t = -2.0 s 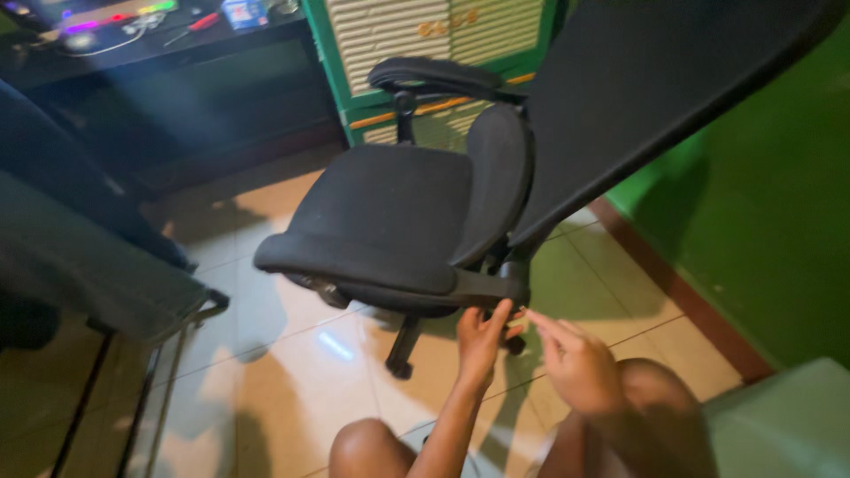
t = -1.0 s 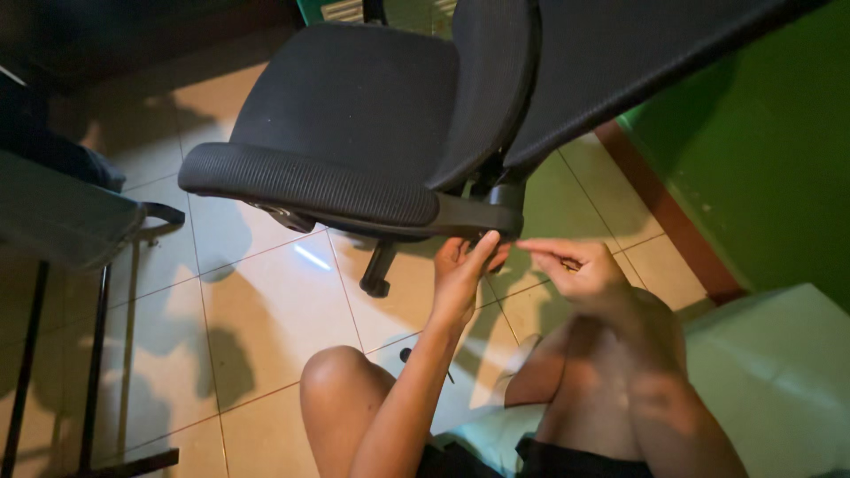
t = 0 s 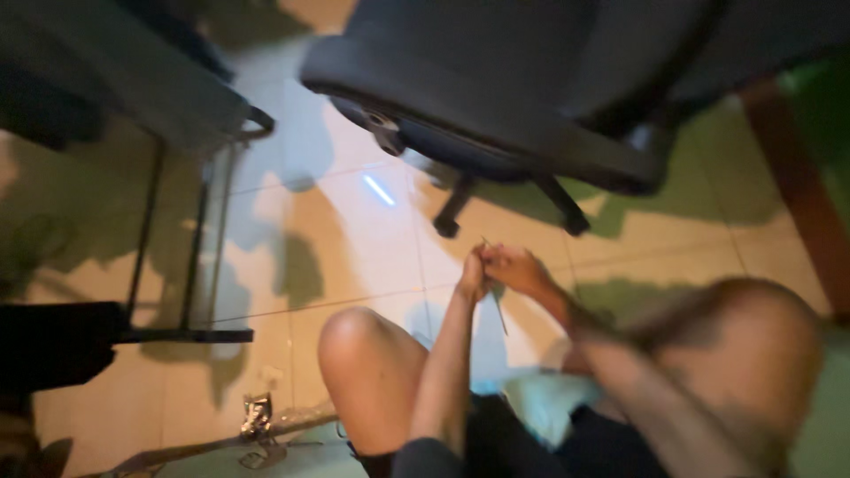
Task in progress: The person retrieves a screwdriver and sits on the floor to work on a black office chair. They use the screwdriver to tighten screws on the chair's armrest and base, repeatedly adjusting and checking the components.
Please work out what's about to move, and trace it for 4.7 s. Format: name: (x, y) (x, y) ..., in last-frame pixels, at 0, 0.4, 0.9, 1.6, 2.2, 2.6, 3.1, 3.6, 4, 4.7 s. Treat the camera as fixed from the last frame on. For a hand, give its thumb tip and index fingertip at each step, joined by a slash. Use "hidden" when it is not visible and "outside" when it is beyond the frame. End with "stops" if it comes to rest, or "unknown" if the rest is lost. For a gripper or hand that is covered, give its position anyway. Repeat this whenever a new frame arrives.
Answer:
L-shaped metal hex key: (501, 312) (501, 312) (501, 312) (501, 312) (501, 312) (501, 312) (501, 312) (544, 292) (602, 265) (642, 228)
small thin screwdriver: hidden (478, 272) (483, 273) (472, 279) (435, 283) (435, 291) (434, 303) (434, 303) hidden hidden
round black plastic cap: (525, 264) (494, 286) (466, 304) (409, 307) (409, 307) (409, 307) (409, 307) (409, 307) hidden hidden
left hand: (485, 239)/(508, 239) (459, 260)/(477, 258) (467, 308)/(456, 288) (442, 304)/(433, 294) (440, 311)/(435, 314) (443, 309)/(443, 311) (454, 280)/(450, 281) (504, 214)/(503, 209) (577, 216)/(575, 174) (602, 211)/(602, 180)
right hand: (485, 266)/(486, 255) (467, 289)/(469, 285) (477, 286)/(474, 288) (466, 295)/(466, 297) (448, 292)/(450, 289) (442, 299)/(449, 298) (492, 294)/(499, 299) (515, 263)/(514, 268) (609, 275)/(605, 264) (661, 244)/(659, 232)

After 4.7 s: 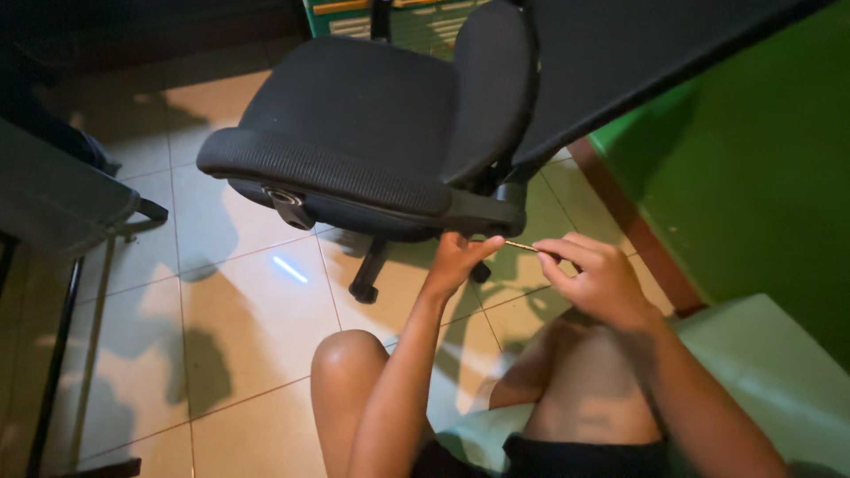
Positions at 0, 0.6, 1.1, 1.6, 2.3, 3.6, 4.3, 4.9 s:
L-shaped metal hex key: (529, 248) (529, 243) (522, 234) (515, 228) (527, 224) (534, 217) (537, 223) (536, 228)
left hand: (497, 243)/(493, 218) (500, 243)/(494, 221) (498, 241)/(493, 223) (500, 235)/(493, 226) (503, 233)/(494, 215) (496, 229)/(488, 221) (499, 235)/(485, 198) (504, 237)/(491, 197)
right hand: (543, 257)/(540, 248) (549, 256)/(543, 244) (558, 253)/(540, 235) (551, 230)/(532, 227) (551, 233)/(540, 217) (542, 223)/(566, 219) (539, 227)/(573, 223) (537, 233)/(567, 228)

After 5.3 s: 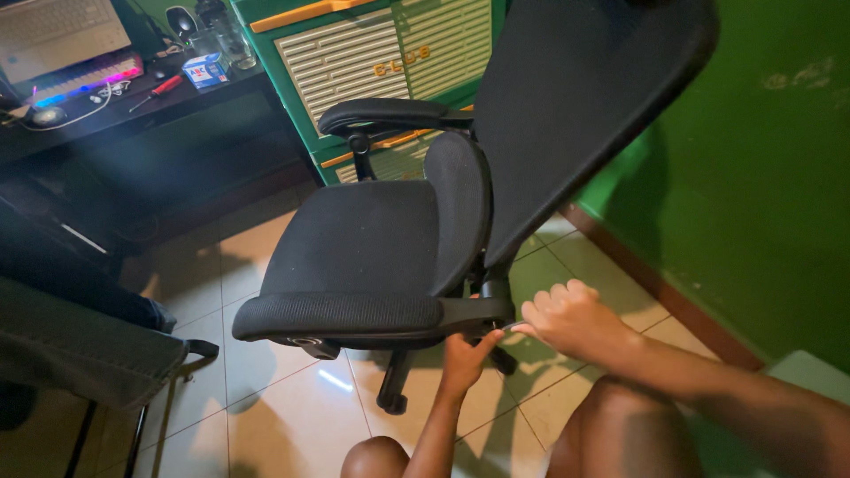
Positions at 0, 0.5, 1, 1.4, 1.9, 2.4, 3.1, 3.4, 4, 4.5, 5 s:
left hand: (500, 333)/(482, 300) (504, 334)/(487, 301) (503, 335)/(486, 300) (501, 337)/(486, 302) (503, 335)/(485, 301) (502, 336)/(484, 302) (496, 338)/(479, 298) (501, 340)/(483, 297) (501, 338)/(499, 324) (488, 334)/(460, 306) (481, 339)/(471, 309)
right hand: (517, 331)/(545, 318) (519, 331)/(554, 325) (519, 332)/(557, 332) (519, 335)/(554, 337) (542, 324)/(557, 326) (608, 257)/(583, 307) (580, 268)/(573, 319) (570, 267)/(560, 317) (431, 267)/(449, 301) (430, 267)/(434, 303) (356, 324)/(380, 320)

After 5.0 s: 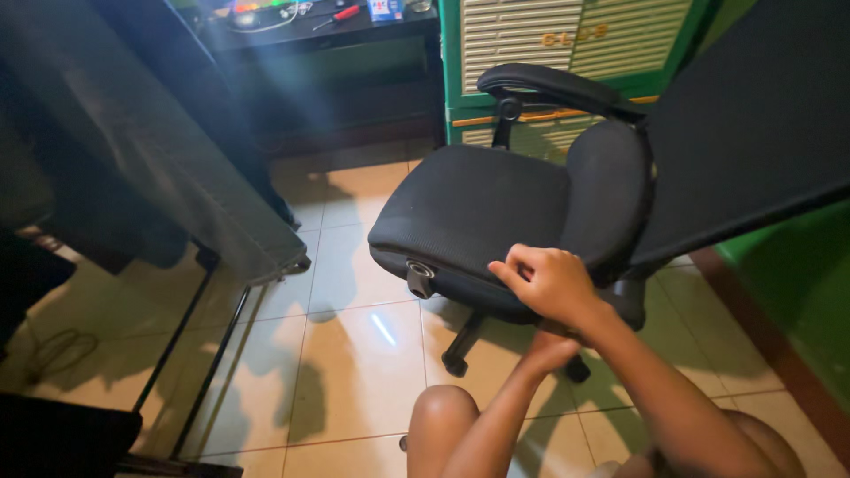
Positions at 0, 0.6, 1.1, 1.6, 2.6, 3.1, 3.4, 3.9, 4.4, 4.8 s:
L-shaped metal hex key: hidden hidden hidden (557, 296) (574, 308) (591, 288) (600, 294) (601, 301) (595, 326) (617, 411)
left hand: (590, 329)/(586, 298) (526, 301)/(517, 307) (532, 282)/(497, 279) (517, 290)/(499, 289) (546, 282)/(538, 279) (561, 265)/(562, 258) (609, 300)/(590, 270) (598, 283)/(592, 279) (584, 295)/(582, 299) (628, 360)/(625, 368)
right hand: (494, 269)/(514, 274) (572, 300)/(572, 283) (564, 307)/(560, 288) (564, 311)/(566, 288) (618, 331)/(606, 331) (631, 321)/(625, 321) (630, 319)/(625, 318) (635, 319)/(621, 321) (623, 344)/(613, 353) (602, 399)/(573, 408)

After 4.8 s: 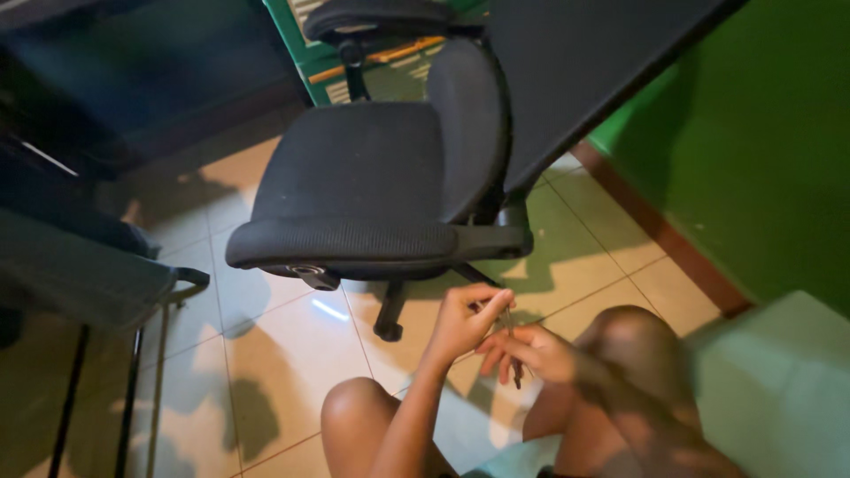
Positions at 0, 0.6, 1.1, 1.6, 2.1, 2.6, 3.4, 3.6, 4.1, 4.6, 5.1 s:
L-shaped metal hex key: (513, 343) (521, 327) (521, 322) (515, 315) (510, 313) (515, 320) (514, 301) (514, 298) (516, 298) (515, 287) (516, 293)
left hand: (507, 295)/(509, 302) (514, 275)/(517, 278) (511, 270)/(519, 273) (498, 259)/(489, 247) (492, 264)/(492, 255) (510, 270)/(521, 275) (503, 259)/(515, 259) (504, 258)/(514, 258) (505, 259)/(515, 260) stops
right hand: (500, 335)/(480, 351) (518, 298)/(502, 325) (518, 292)/(500, 319) (510, 288)/(489, 314) (505, 283)/(485, 310) (507, 288)/(492, 320) (528, 321)/(515, 343) (524, 315)/(526, 346) (524, 303)/(532, 355) (531, 269)/(535, 331) (506, 286)/(535, 333)

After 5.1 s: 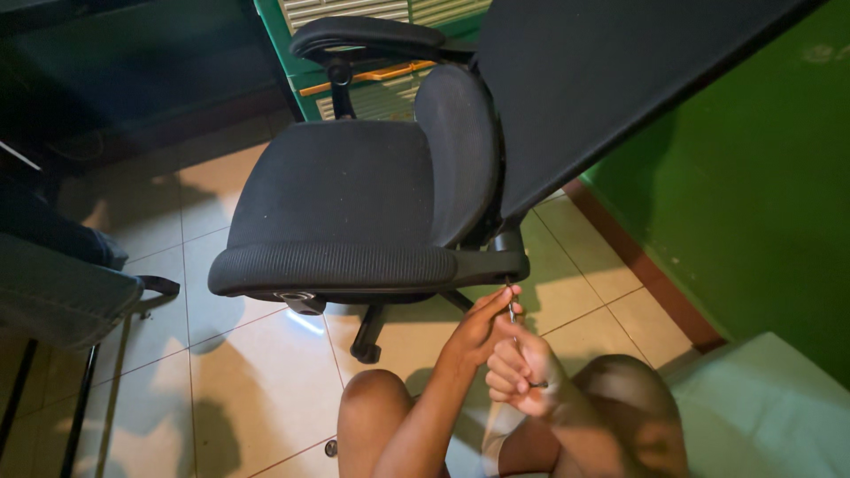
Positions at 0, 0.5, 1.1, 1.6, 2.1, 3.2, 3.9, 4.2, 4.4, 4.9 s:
L-shaped metal hex key: (514, 325) (530, 344) (458, 328) (470, 300) hidden hidden hidden hidden hidden hidden
left hand: (505, 293)/(517, 292) (501, 303)/(513, 304) (449, 327)/(451, 320) (481, 307)/(477, 289) (504, 301)/(496, 280) (472, 286)/(466, 275) (466, 289)/(457, 278) (484, 345)/(479, 314) (561, 288)/(528, 228) (528, 279)/(497, 238)
right hand: (506, 319)/(535, 369) (558, 329)/(527, 358) (512, 313)/(494, 318) (504, 291)/(490, 300) (501, 297)/(490, 296) (504, 284)/(488, 292) (502, 289)/(496, 296) (521, 282)/(511, 280) (527, 279)/(517, 277) (505, 284)/(500, 287)

